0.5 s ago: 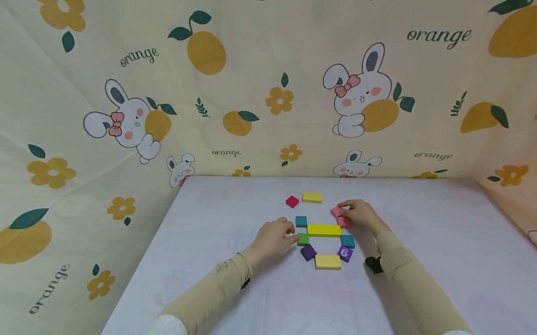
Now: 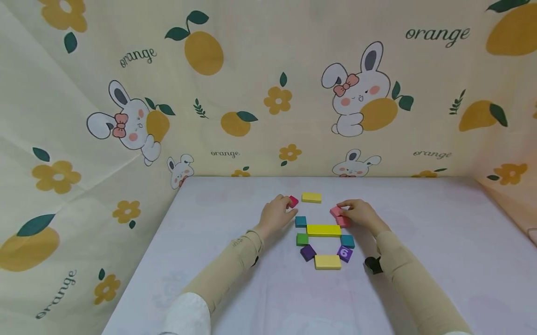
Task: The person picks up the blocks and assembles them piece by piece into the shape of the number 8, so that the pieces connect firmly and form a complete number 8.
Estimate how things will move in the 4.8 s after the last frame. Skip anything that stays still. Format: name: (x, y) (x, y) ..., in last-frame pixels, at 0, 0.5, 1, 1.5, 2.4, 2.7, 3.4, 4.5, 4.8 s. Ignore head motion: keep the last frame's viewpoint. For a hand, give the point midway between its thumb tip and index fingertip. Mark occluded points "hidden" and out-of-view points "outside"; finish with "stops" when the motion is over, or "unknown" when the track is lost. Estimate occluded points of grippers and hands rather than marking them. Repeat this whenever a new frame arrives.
red square block: (293, 201) (292, 199) (292, 199) (293, 201) (304, 208) stops
left hand: (300, 209) (296, 196) (294, 195) (297, 196) (307, 205) stops
right hand: (344, 210) (342, 208) (343, 208) (343, 209) (343, 208) (342, 208) (341, 207) (324, 200) (317, 204)

